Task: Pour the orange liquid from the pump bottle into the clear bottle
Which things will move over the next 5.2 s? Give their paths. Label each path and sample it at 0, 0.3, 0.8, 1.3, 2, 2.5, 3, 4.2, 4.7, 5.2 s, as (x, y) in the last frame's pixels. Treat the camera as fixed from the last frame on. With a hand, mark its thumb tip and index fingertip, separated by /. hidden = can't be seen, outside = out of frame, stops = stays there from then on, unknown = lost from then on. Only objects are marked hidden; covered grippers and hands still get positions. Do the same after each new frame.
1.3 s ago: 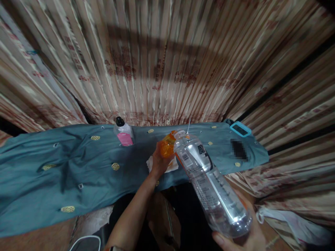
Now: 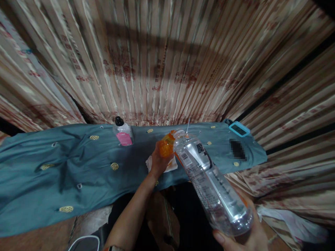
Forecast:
right hand: (216, 218)/(229, 190) (215, 217)/(229, 190) (217, 219)/(229, 189) (218, 220)/(229, 190) (215, 221)/(227, 190) (215, 219)/(228, 191) (215, 219)/(229, 191) (213, 219)/(227, 191) (212, 222)/(225, 188) (217, 232)/(226, 187)

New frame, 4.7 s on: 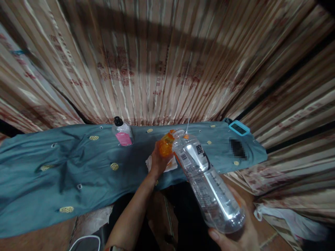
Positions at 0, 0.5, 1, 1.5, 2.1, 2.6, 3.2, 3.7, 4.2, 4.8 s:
right hand: (211, 222)/(224, 188) (216, 231)/(225, 187) (217, 221)/(223, 186) (217, 220)/(223, 186) (216, 219)/(223, 186) (218, 221)/(223, 186) (215, 231)/(223, 188) (209, 226)/(224, 188) (214, 222)/(226, 188) (213, 222)/(225, 189)

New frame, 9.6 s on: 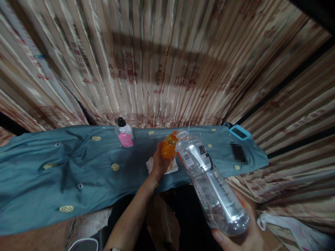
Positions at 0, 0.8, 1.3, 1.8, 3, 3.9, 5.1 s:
right hand: (216, 218)/(228, 192) (214, 218)/(227, 191) (214, 219)/(227, 192) (215, 219)/(229, 193) (215, 222)/(233, 191) (216, 222)/(232, 193) (218, 225)/(233, 192)

